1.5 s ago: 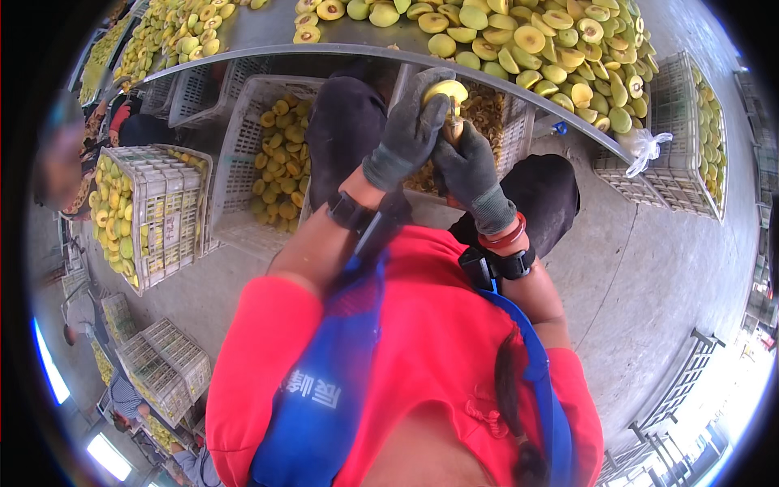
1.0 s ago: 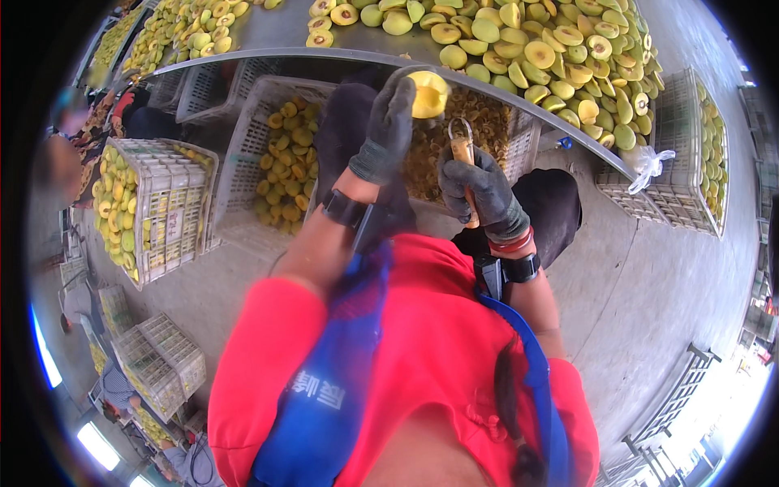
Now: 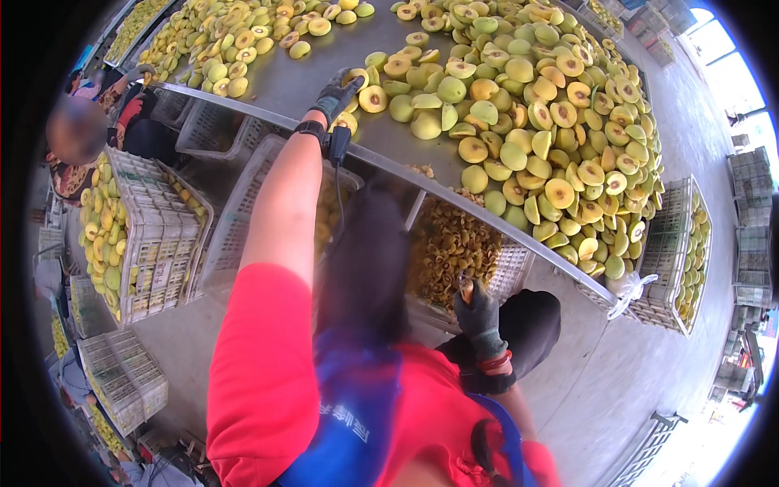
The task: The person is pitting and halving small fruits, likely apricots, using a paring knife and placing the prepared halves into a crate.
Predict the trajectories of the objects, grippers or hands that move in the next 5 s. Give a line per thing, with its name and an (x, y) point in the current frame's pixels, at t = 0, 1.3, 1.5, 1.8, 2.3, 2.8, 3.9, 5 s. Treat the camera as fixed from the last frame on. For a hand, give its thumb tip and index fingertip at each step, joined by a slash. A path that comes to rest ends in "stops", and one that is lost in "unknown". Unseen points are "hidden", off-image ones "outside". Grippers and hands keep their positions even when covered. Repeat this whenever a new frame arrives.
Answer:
wooden-handled pitting knife: (466, 290) (486, 280) (483, 288) (475, 296) (474, 319) (468, 275) (472, 284) (516, 299)
yellow-green fruit half: (357, 78) (476, 252) (477, 259) (476, 263) (416, 237) hidden hidden hidden
large yellow fruit half: hidden hidden hidden hidden hidden (374, 84) (402, 63) (515, 285)
left hand: (365, 79)/(350, 71) (489, 264)/(490, 234) (490, 271)/(489, 238) (483, 278)/(485, 248) (415, 233)/(423, 213) (374, 83)/(358, 63) (408, 80)/(394, 60) (515, 314)/(521, 259)
right hand: (461, 293)/(470, 289) (466, 286)/(474, 279) (462, 295)/(468, 288) (456, 306)/(457, 297) (463, 331)/(455, 329) (457, 280)/(454, 279) (462, 285)/(462, 286) (495, 307)/(504, 295)

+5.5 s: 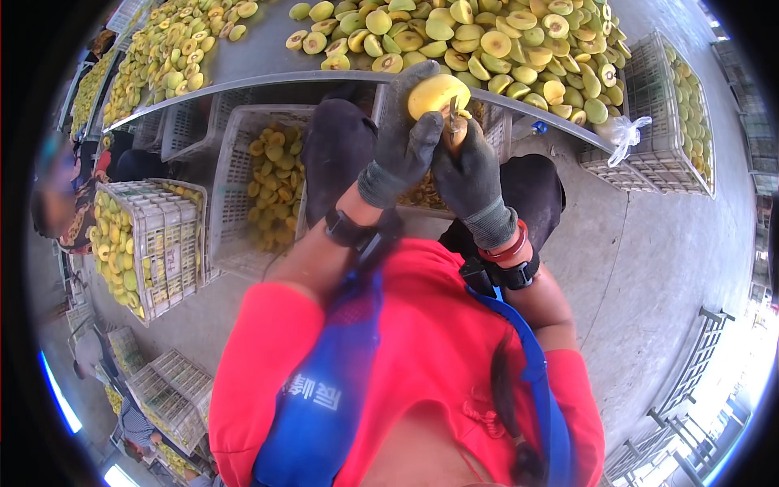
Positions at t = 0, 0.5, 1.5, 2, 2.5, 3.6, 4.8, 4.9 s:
wooden-handled pitting knife: (455, 129) (454, 131) (446, 134) (467, 118) (447, 139) (440, 144) stops
large yellow fruit half: (438, 97) (432, 101) (434, 100) (428, 101) (409, 103) (422, 105) stops
left hand: (446, 118)/(432, 71) (436, 126)/(417, 71) (442, 111)/(434, 80) (417, 101)/(416, 74) (414, 105)/(409, 80) (420, 118)/(414, 80) (433, 121)/(424, 81) (431, 119)/(425, 82)
right hand: (438, 143)/(441, 124) (437, 146)/(440, 119) (428, 148)/(431, 136) (440, 126)/(449, 116) (426, 152)/(430, 140) (420, 160)/(418, 153) (427, 152)/(427, 137) (425, 157)/(423, 146)

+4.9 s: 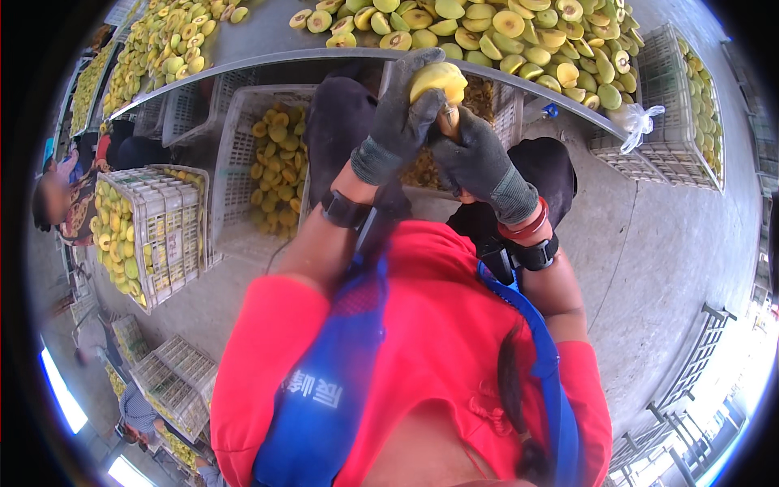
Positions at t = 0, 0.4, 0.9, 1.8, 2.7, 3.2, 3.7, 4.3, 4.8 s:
wooden-handled pitting knife: (449, 119) (454, 142) (423, 133) (417, 118) (438, 121) (458, 132) (458, 107) (454, 118) (445, 120)
large yellow fruit half: (438, 84) (442, 102) (424, 95) (419, 89) hidden hidden hidden hidden hidden
yellow-green fruit half: (396, 41) (396, 41) (396, 41) (396, 41) (396, 41) (408, 34) (436, 77) (435, 93) (437, 90)
left hand: (443, 95)/(436, 56) (448, 117)/(454, 78) (424, 101)/(432, 67) (404, 81)/(419, 67) (299, 71)/(282, 64) (419, 41)/(389, 27) (445, 76)/(451, 65) (431, 68)/(450, 71) (421, 67)/(453, 75)
right hand: (436, 135)/(434, 123) (447, 160)/(445, 163) (407, 152)/(405, 147) (407, 135)/(404, 139) (434, 129)/(433, 135) (445, 143)/(448, 145) (445, 118)/(455, 114) (437, 128)/(443, 120) (433, 133)/(430, 125)

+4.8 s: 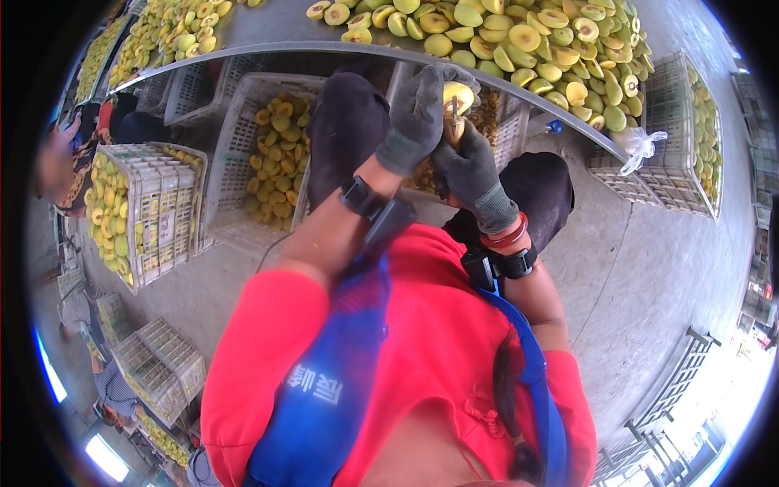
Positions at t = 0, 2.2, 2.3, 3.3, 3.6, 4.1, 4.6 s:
wooden-handled pitting knife: (454, 127) (469, 134) (468, 135) (463, 116) (466, 113) (455, 128) (448, 133)
yellow-green fruit half: (355, 38) (375, 38) (376, 38) (448, 81) (447, 75) (444, 88) (443, 101)
left hand: (439, 72)/(468, 83) (379, 40)/(372, 21) (381, 40)/(376, 20) (431, 77)/(448, 61) (429, 74)/(449, 59) (425, 86)/(446, 68) (435, 74)/(463, 73)
right hand: (441, 138)/(439, 130) (454, 151)/(455, 145) (454, 153)/(455, 147) (440, 123)/(451, 112) (444, 117)/(453, 108) (434, 142)/(431, 133) (429, 147)/(430, 139)

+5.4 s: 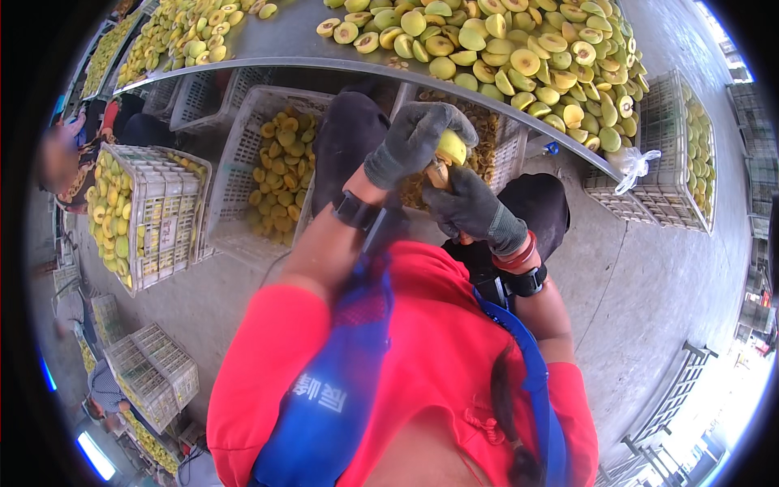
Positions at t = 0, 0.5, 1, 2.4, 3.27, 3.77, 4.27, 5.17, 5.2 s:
wooden-handled pitting knife: (438, 174) (447, 154) (469, 155) (471, 136) (461, 141) (458, 150) (448, 169) (470, 142) (470, 143)
yellow-green fruit half: (449, 147) (292, 94) hidden hidden hidden hidden hidden hidden hidden
yellow-green fruit half: hidden hidden (403, 43) (459, 105) (460, 111) (459, 121) (451, 141) hidden hidden
left hand: (443, 97)/(467, 132) (286, 82)/(275, 74) (409, 47)/(391, 46) (451, 101)/(460, 83) (454, 107)/(455, 94) (455, 117)/(461, 105) (454, 137)/(464, 127) (386, 61)/(365, 53) (394, 60)/(372, 53)
right hand: (426, 183)/(429, 185) (442, 173)/(442, 169) (459, 164)/(463, 161) (454, 142)/(462, 136) (445, 159)/(446, 146) (442, 168)/(440, 164) (440, 182)/(437, 186) (458, 154)/(455, 157) (458, 158)/(455, 161)

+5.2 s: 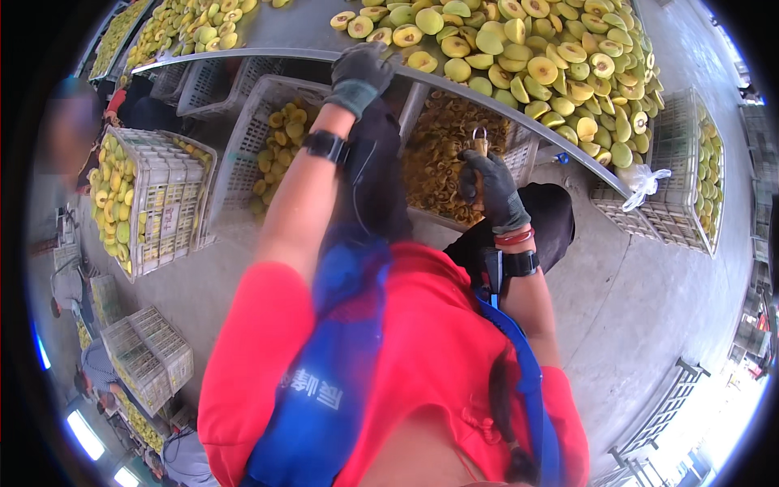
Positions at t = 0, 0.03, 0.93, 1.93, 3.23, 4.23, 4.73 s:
wooden-handled pitting knife: (480, 147) (480, 149) (475, 141) (461, 171) (474, 171) (476, 161) (462, 167)
yellow-green fruit half: (421, 61) (421, 61) (465, 111) (332, 81) hidden hidden hidden
yellow-green fruit half: (407, 35) (407, 35) (407, 35) (407, 35) (427, 63) (458, 124) (456, 132)
left hand: (399, 58)/(378, 49) (407, 58)/(386, 49) (466, 111)/(467, 95) (335, 79)/(329, 69) (420, 87)/(433, 60) (464, 135)/(474, 103) (456, 138)/(466, 114)
right hand: (467, 159)/(463, 162) (466, 163)/(463, 165) (461, 150)/(473, 143) (449, 180)/(460, 174) (461, 176)/(474, 168) (458, 172)/(462, 169) (450, 182)/(446, 181)

